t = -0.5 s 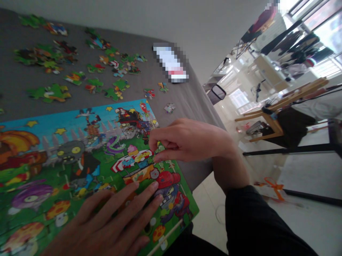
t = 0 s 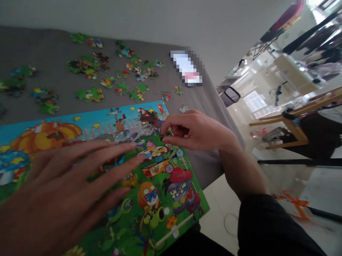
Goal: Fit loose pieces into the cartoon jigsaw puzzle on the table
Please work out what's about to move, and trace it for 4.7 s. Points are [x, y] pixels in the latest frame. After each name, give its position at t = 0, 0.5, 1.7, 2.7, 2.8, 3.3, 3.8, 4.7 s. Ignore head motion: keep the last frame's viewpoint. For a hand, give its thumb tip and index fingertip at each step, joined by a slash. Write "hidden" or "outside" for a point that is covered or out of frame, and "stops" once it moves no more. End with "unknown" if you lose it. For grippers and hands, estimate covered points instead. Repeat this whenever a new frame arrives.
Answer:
left hand: [119, 184]/[136, 151] [114, 182]/[131, 162] [65, 128]/[81, 117] unknown
right hand: [161, 142]/[164, 140] [155, 132]/[154, 135] [100, 105]/[95, 95] [106, 100]/[98, 97] [105, 94]/[93, 89] [142, 93]/[133, 95] [124, 119]/[112, 125] [128, 116]/[119, 122]

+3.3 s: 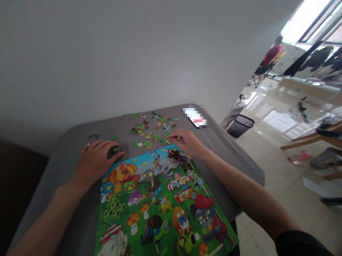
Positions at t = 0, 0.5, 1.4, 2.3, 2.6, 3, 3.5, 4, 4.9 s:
blue and green jigsaw piece: [118, 149] hidden hidden [160, 197] [160, 195] [159, 198] [156, 200] stops
left hand: [122, 150]/[119, 147] [152, 200]/[159, 186] [158, 199]/[158, 191] [159, 193]/[154, 201] [159, 191]/[155, 201] [158, 195]/[153, 204] [148, 188]/[144, 197] [145, 183]/[140, 191] [149, 198]/[152, 201]
right hand: [171, 139]/[166, 141] [163, 157]/[156, 161] [165, 155]/[159, 159] [165, 156]/[160, 160] [166, 156]/[160, 159] [166, 157]/[160, 160] [160, 185]/[161, 181] [155, 208]/[158, 205] [162, 224]/[164, 207]

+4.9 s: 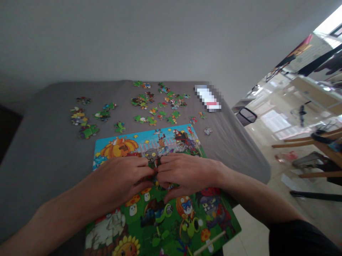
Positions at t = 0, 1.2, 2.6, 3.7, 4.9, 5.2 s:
dark multicolored jigsaw piece: [183, 102] [183, 102] [183, 102] [183, 102] [178, 103] [172, 114]
left hand: [149, 178]/[151, 182] [149, 172]/[146, 177] [151, 167]/[136, 168] [149, 162]/[150, 159] [134, 143]/[136, 138] [137, 147]/[140, 143]
right hand: [162, 206]/[165, 189] [161, 184]/[156, 179] [161, 197]/[159, 182] [184, 117]/[178, 110] [173, 110]/[169, 102] [174, 115]/[172, 115]

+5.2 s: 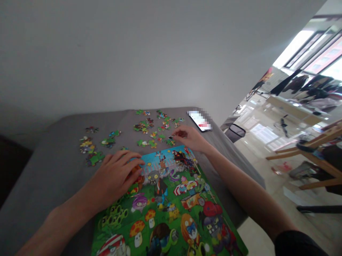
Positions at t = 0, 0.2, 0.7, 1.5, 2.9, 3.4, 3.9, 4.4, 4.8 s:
dark multicolored jigsaw piece: [172, 137] [177, 146] [180, 152] [177, 154] [180, 153] [179, 154] [178, 156] stops
orange and green jigsaw piece: [154, 134] [154, 134] [154, 134] [154, 134] [154, 134] [153, 135] [149, 170] [149, 218] [151, 223]
left hand: [141, 171]/[143, 166] [145, 173]/[146, 167] [147, 177]/[149, 169] [146, 174]/[149, 168] [144, 177]/[151, 168] [144, 174]/[150, 168] [146, 176]/[152, 168] stops
right hand: [173, 138]/[171, 137] [177, 148]/[173, 144] [179, 156]/[175, 155] [175, 159]/[176, 162] [169, 155]/[169, 150] [154, 139]/[150, 133] [150, 172]/[148, 171] [152, 234]/[155, 226] [155, 241]/[155, 236]

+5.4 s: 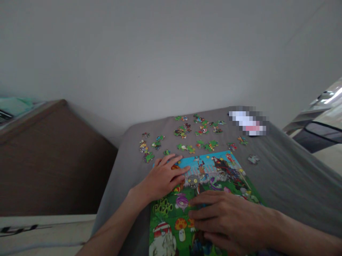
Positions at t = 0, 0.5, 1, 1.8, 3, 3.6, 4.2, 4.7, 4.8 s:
dark green jigsaw piece: [177, 132] [177, 132] [177, 132] [175, 131] [200, 229] [203, 224] [203, 219] hidden hidden
left hand: [184, 176]/[189, 170] [183, 176]/[189, 169] [177, 170]/[184, 167] [178, 133]/[175, 127] [196, 229]/[203, 216] [211, 235]/[218, 219] [209, 234]/[204, 216] [208, 240]/[195, 217] [203, 220]/[191, 203]
right hand: [200, 236]/[193, 238] [194, 241]/[194, 232] [193, 233]/[193, 233] [207, 176]/[204, 181] [206, 176]/[205, 181] [206, 176]/[204, 182] [205, 181]/[205, 188] [207, 177]/[204, 184] [208, 171]/[204, 177]

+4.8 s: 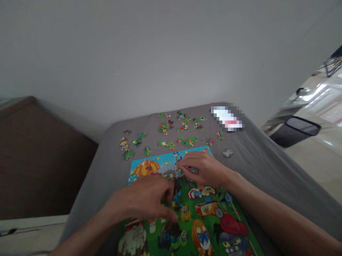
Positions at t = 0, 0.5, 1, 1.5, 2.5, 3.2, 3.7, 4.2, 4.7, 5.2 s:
left hand: [174, 213]/[165, 199] [170, 148]/[173, 142] [178, 146]/[178, 137] [185, 142]/[186, 139] [143, 138]/[143, 135] [156, 120]/[154, 115] [168, 120]/[167, 114] [166, 123]/[165, 119] [171, 121]/[169, 116] [185, 126]/[183, 121]
right hand: [181, 168]/[179, 173] [182, 165]/[181, 171] [182, 166]/[180, 172] [183, 165]/[183, 172] [182, 166]/[180, 172] [181, 166]/[180, 173] [184, 159]/[183, 166] [184, 159]/[182, 165] [191, 145]/[189, 150] [190, 146]/[188, 150]

